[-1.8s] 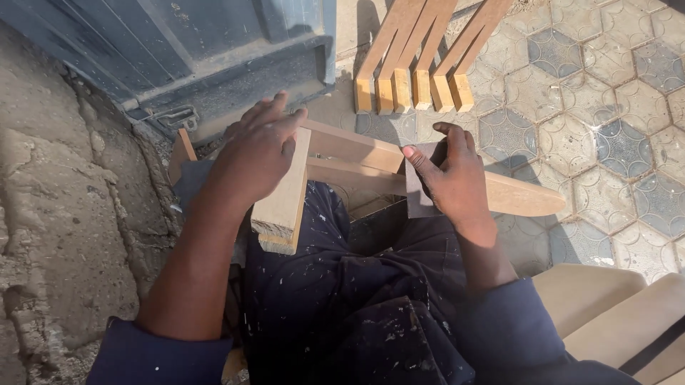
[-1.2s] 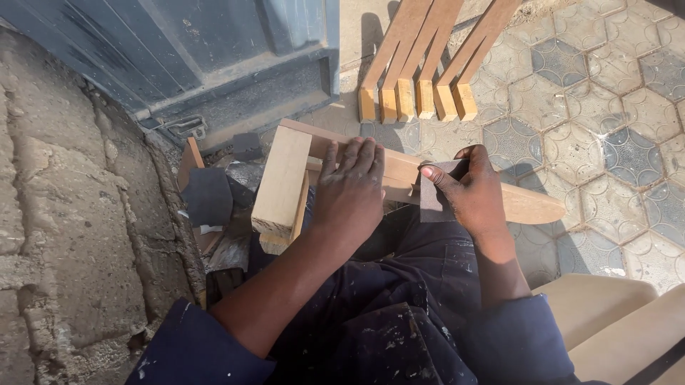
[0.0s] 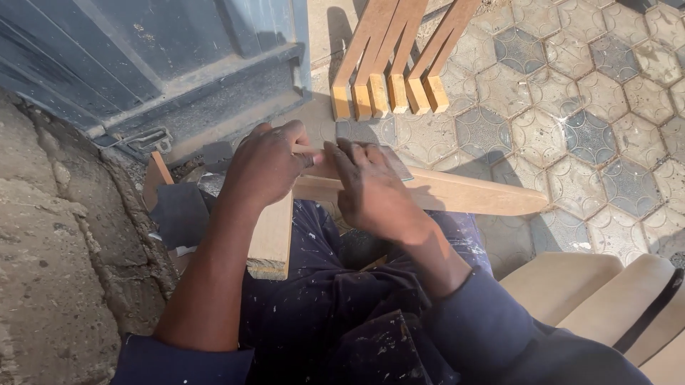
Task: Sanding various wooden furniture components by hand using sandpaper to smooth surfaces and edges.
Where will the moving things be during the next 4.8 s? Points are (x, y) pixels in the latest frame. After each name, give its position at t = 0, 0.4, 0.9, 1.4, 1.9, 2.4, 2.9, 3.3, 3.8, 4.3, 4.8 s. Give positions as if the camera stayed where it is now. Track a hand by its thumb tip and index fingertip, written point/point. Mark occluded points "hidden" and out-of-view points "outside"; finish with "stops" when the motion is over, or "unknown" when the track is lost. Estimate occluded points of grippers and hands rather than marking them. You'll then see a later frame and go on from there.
forked wooden furniture part with block ends: (412, 186) (368, 179) (372, 175) (336, 171) (370, 176) (369, 179) (377, 177) (439, 193) (385, 176) (390, 181) (392, 180)
small folded sandpaper sheet: (383, 163) (488, 180) (404, 181) (363, 180) (396, 178) (457, 182) (423, 177) (377, 177) (509, 184) (493, 187) (436, 183)
left hand: (312, 154)/(303, 160) (312, 157)/(304, 156) (306, 155)/(307, 159) (306, 155)/(309, 152) (305, 146)/(311, 150) (306, 151)/(312, 146) (354, 135)/(339, 149) (350, 124)/(349, 156) (380, 180)/(352, 152) (372, 183)/(355, 147) (370, 181)/(353, 164)
right hand: (347, 190)/(328, 144) (485, 209)/(483, 161) (421, 205)/(403, 159) (378, 191)/(356, 159) (401, 192)/(398, 150) (434, 204)/(471, 167) (404, 197)/(438, 151) (360, 199)/(378, 149) (519, 208)/(508, 176) (485, 207)/(486, 177) (442, 201)/(432, 156)

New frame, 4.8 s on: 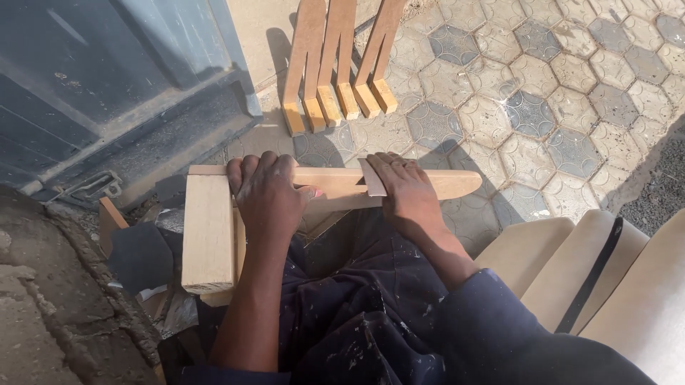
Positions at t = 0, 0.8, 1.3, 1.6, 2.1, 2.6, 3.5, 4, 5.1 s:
forked wooden furniture part with block ends: (332, 183) (326, 186) (290, 188) (311, 188) (353, 187) (310, 182) (308, 187) (283, 192) (300, 191)
small folded sandpaper sheet: (376, 178) (444, 173) (313, 178) (363, 185) (287, 187) (353, 184) (376, 179) (276, 170) hidden
left hand: (312, 188)/(291, 175) (323, 197)/(290, 160) (291, 215)/(251, 208) (249, 182)/(264, 175) (251, 187)/(273, 170) (247, 187)/(268, 172) (248, 186)/(270, 173) (250, 187)/(271, 173) (249, 191)/(278, 173)
right hand: (385, 193)/(366, 153) (441, 193)/(435, 165) (328, 200)/(304, 159) (366, 213)/(354, 161) (292, 212)/(269, 164) (346, 217)/(335, 159) (357, 195)/(373, 153) (260, 173)/(260, 154) (362, 157)/(370, 158)

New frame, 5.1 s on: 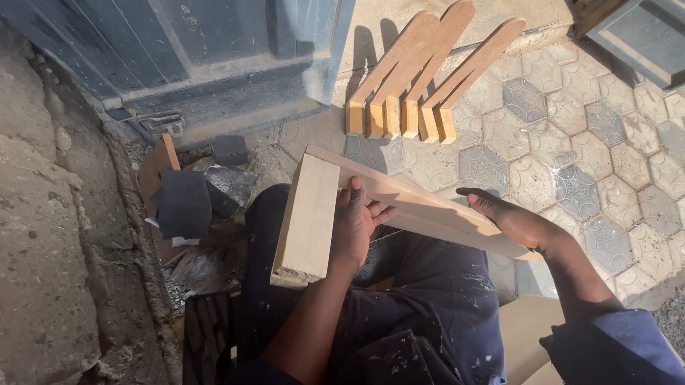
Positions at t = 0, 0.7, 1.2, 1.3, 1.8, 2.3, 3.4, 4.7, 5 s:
forked wooden furniture part with block ends: (391, 197) (394, 197) (432, 212) (429, 211) (410, 199) (392, 193) (375, 197) (388, 203) (388, 202)
small folded sandpaper sheet: hidden (447, 183) hidden hidden hidden hidden (506, 233) (494, 294) (423, 295)
left hand: (351, 180)/(368, 171) (347, 178)/(362, 171) (348, 181)/(362, 173) (344, 180)/(361, 172) (353, 174)/(366, 172) (378, 181)/(372, 168) (376, 182)/(356, 181) (386, 187)/(377, 201) (382, 186)/(397, 214)
right hand: (467, 186)/(459, 187) (435, 169)/(432, 161) (336, 160)/(322, 133) (334, 162)/(324, 132) (492, 188)/(493, 182) (439, 171)/(433, 158) (514, 200)/(520, 188) (511, 268)/(536, 243) (417, 259)/(450, 208)

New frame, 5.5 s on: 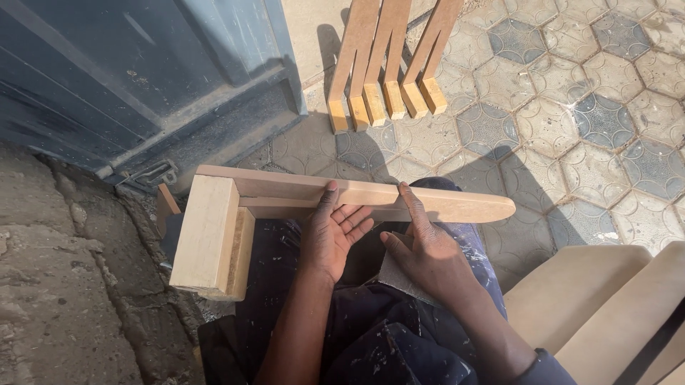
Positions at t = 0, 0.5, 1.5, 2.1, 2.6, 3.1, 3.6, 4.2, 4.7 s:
forked wooden furniture part with block ends: (345, 194) (342, 195) (331, 199) (321, 200) (319, 200) (284, 190) (300, 197) (316, 197) (346, 201)
left hand: (331, 182)/(344, 194) (332, 202)/(341, 203) (319, 216)/(322, 202) (326, 226)/(294, 183) (316, 212)/(272, 177) (356, 215)/(352, 182) (367, 225)/(367, 185) (294, 207)/(270, 171) (335, 204)/(331, 189)
right hand: (387, 239)/(407, 183) (389, 240)/(404, 187) (388, 239)/(407, 189) (386, 237)/(404, 187) (382, 239)/(403, 188) (378, 236)/(403, 189) (373, 237)/(395, 189) (381, 232)/(409, 185) (384, 225)/(403, 183)

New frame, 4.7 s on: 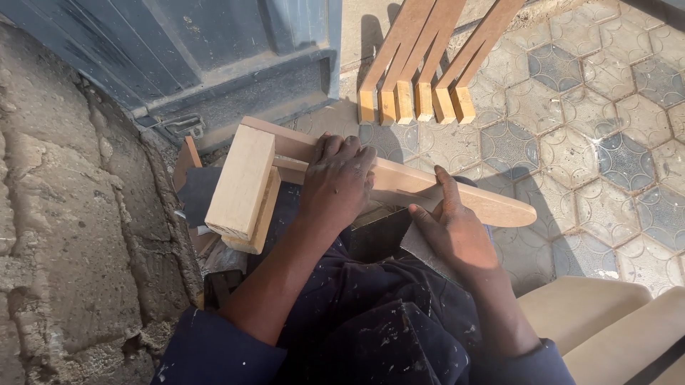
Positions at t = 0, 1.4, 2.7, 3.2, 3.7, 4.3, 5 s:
small folded sandpaper sheet: (422, 246) (428, 283) (427, 289) (430, 287) (428, 259) (442, 260) (429, 260)
left hand: (368, 178)/(367, 162) (410, 183)/(399, 164) (410, 184)/(405, 143) (414, 183)/(396, 167) stops
right hand: (415, 206)/(439, 170) (403, 231)/(409, 210) (399, 248)/(386, 218) (403, 246)/(390, 219) (421, 214)/(453, 179) (436, 219)/(455, 179) (417, 219)/(436, 178)

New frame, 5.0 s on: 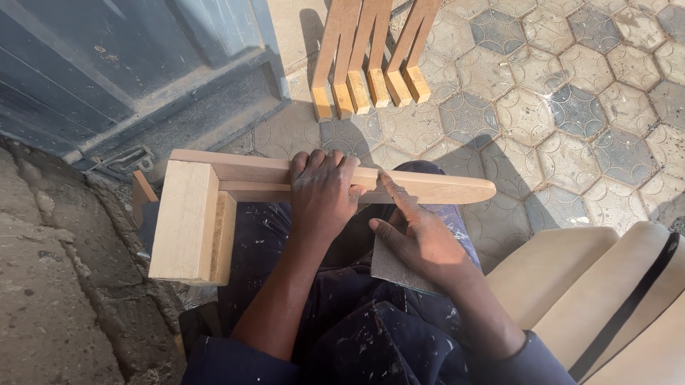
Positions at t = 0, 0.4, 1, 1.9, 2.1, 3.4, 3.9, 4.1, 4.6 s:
small folded sandpaper sheet: (394, 262) (402, 233) (403, 181) (380, 186) (375, 169) (409, 166) (413, 178) (430, 179) (427, 176)
left hand: (364, 188)/(349, 174) (365, 186)/(350, 173) (365, 183)/(350, 168) (360, 191)/(345, 134) (360, 191)/(344, 133) (363, 189)/(349, 154) (365, 189)/(350, 170) stops
right hand: (373, 223)/(386, 177) (409, 195)/(414, 177) (371, 201)/(410, 164) (377, 197)/(380, 161) (376, 205)/(378, 146) (388, 205)/(415, 147) (401, 210)/(413, 160) (415, 208)/(431, 161) (411, 207)/(433, 158)

